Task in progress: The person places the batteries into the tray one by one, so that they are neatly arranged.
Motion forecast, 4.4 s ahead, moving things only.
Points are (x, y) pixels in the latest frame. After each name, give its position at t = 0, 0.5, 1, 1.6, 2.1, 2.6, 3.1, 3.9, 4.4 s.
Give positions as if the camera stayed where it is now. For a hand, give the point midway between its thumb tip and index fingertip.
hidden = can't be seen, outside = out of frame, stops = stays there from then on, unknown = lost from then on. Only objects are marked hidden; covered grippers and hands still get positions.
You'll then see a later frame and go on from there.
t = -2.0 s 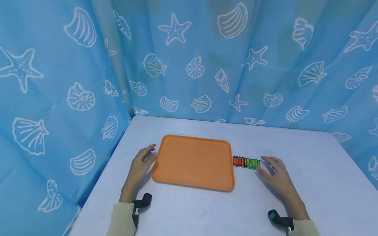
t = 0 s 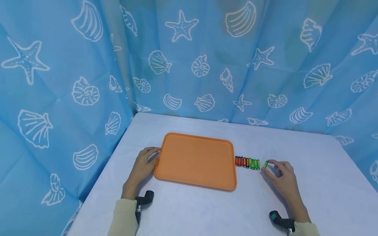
green battery: (266, 165) (263, 163) (262, 172) (265, 173) (266, 175) (268, 174) (269, 173) (268, 174) (265, 169)
green battery: (258, 165) (258, 165) (259, 173) stops
green battery: (255, 164) (255, 164) (255, 170) stops
right hand: (264, 163) (261, 162) (248, 164) (251, 165) (266, 173) (266, 172) (269, 172) (267, 173) (264, 168)

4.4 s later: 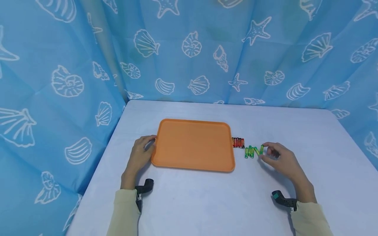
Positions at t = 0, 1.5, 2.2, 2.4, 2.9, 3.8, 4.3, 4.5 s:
green battery: (262, 150) (207, 142) (183, 137) (177, 135) (163, 134) (149, 137) (157, 138) (157, 138)
right hand: (261, 150) (212, 143) (192, 139) (186, 138) (174, 137) (162, 141) (165, 138) (170, 138)

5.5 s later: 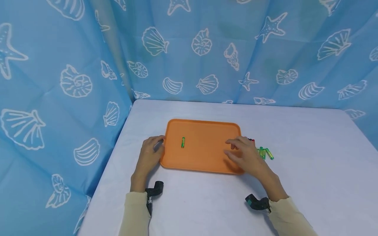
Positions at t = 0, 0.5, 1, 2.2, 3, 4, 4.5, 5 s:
green battery: (183, 142) (183, 142) (183, 142) (183, 142) (229, 145) (201, 138) (191, 137) (183, 137)
green battery: (270, 154) (270, 154) (270, 154) (265, 149) (231, 146) (208, 141) (199, 140) (191, 139)
right hand: (227, 148) (259, 149) (269, 154) (259, 149) (230, 147) (209, 143) (200, 141) (192, 142)

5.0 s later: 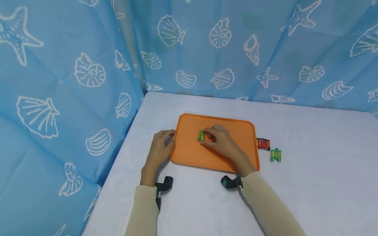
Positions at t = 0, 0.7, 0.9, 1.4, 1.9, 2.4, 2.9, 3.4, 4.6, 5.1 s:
green battery: (200, 136) (193, 138) (191, 138) (186, 138) (178, 136) stops
green battery: (203, 136) (196, 138) (193, 138) (189, 137) (182, 136) stops
right hand: (204, 139) (197, 139) (195, 139) (191, 138) (184, 137) (183, 137) (183, 138) (183, 137) (190, 133) (219, 125)

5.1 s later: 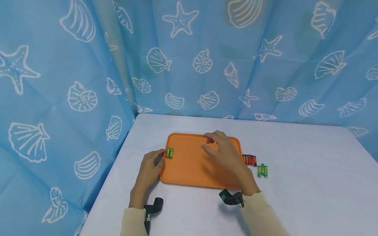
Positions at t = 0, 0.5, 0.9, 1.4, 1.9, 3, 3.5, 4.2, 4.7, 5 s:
green battery: (266, 172) (266, 171) (266, 171) (266, 170) (268, 167) (216, 161) (197, 158) (181, 155) (176, 155) (175, 154)
right hand: (205, 141) (233, 148) (255, 158) (264, 168) (266, 166) (217, 160) (199, 158) (182, 156) (180, 154) (178, 154)

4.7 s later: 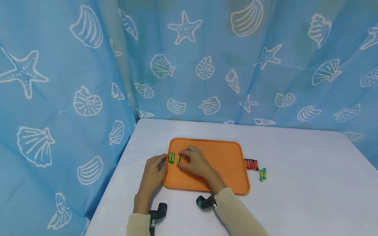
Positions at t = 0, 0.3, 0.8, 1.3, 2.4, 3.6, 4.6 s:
green battery: (265, 174) (265, 174) (265, 174) (265, 174) hidden (264, 173) (256, 169)
right hand: (182, 158) (180, 158) (178, 157) (193, 156) (240, 166) (265, 171) (256, 169)

